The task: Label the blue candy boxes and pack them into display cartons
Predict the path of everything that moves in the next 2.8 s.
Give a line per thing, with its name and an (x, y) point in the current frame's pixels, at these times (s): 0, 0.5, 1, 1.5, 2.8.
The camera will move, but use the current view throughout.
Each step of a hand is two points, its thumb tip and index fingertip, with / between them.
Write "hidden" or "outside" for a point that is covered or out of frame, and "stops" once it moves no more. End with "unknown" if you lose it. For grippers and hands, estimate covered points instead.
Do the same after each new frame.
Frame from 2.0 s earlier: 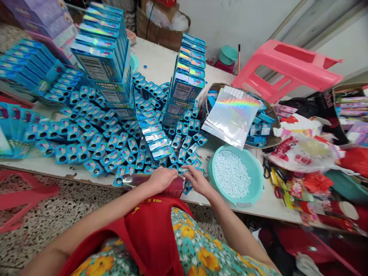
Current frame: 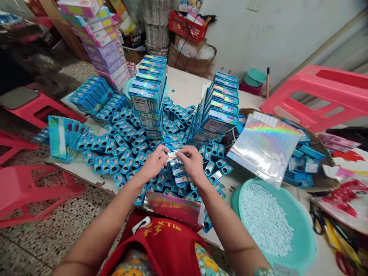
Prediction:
left hand: (170, 158)/(171, 154) (163, 148)/(163, 143) (165, 171)/(166, 170) (195, 200)/(192, 204) (173, 160)/(174, 159)
right hand: (179, 153)/(179, 154) (177, 143)/(177, 138) (184, 149)/(180, 143) (201, 211)/(200, 200) (181, 157)/(182, 158)

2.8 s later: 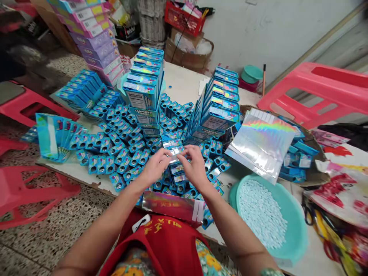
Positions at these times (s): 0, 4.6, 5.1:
row of blue candy boxes: (79, 87) (177, 164) (178, 163)
left hand: (172, 159)/(173, 158) (160, 135)/(161, 144) (159, 167)/(161, 168)
right hand: (180, 155)/(181, 157) (187, 171)/(182, 168) (201, 193)/(197, 185)

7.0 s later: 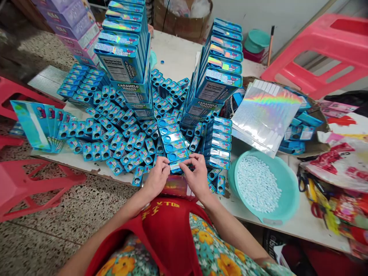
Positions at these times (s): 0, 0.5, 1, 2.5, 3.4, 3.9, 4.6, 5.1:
holographic label strip: hidden hidden hidden hidden (177, 178) (171, 146) stops
left hand: (169, 168)/(169, 165) (167, 170)/(166, 169) (172, 176)/(171, 180) (169, 172)/(167, 173) (176, 183)/(178, 180) (163, 148)/(164, 143) (161, 150)/(163, 149) (165, 155)/(163, 143)
right hand: (182, 164)/(182, 166) (194, 164)/(194, 159) (186, 189)/(181, 181) (192, 168)/(192, 164) (179, 178)/(181, 180) (178, 143)/(178, 143) (175, 143)/(180, 137) (178, 141)/(182, 139)

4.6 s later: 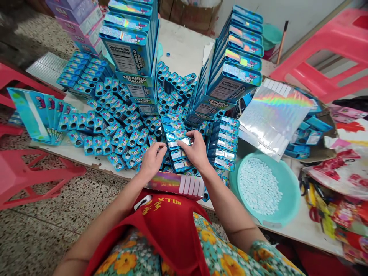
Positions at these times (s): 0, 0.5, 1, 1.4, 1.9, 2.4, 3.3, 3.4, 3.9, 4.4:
left hand: (166, 148)/(167, 147) (170, 154)/(168, 141) (171, 166)/(170, 154) (171, 174)/(169, 177) (169, 174)/(168, 179) (166, 175)/(169, 165) (165, 142)/(165, 137) (164, 144)/(164, 140) (168, 176)/(166, 182) (167, 173)/(166, 178)
right hand: (180, 141)/(186, 135) (184, 139)/(188, 137) (188, 140)/(189, 138) (182, 186)/(180, 178) (179, 189)/(174, 181) (182, 186)/(185, 188) (179, 132)/(184, 127) (183, 131)/(186, 127) (174, 186)/(173, 174) (173, 189)/(174, 191)

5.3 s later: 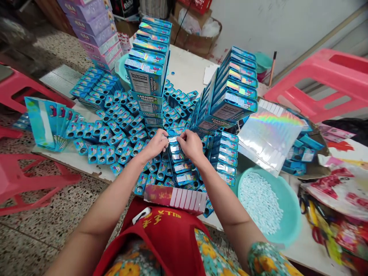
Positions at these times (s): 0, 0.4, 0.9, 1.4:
left hand: (168, 141)/(168, 136) (166, 152)/(166, 153) (165, 185)/(164, 191) (164, 181)/(165, 184)
right hand: (180, 137)/(181, 139) (189, 139)/(189, 136) (170, 199)/(167, 187) (174, 200)/(175, 203)

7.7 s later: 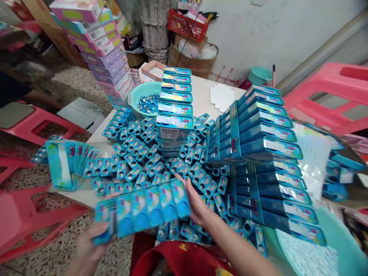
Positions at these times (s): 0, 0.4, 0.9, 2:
row of blue candy boxes: (144, 208) (207, 199) (207, 193) (207, 193)
left hand: (107, 222)/(115, 194) (192, 172)/(191, 168) (198, 197)/(196, 193) (198, 231)/(198, 234)
right hand: (190, 181)/(178, 177) (236, 212)/(225, 201) (242, 231)/(237, 222) (214, 262)/(214, 263)

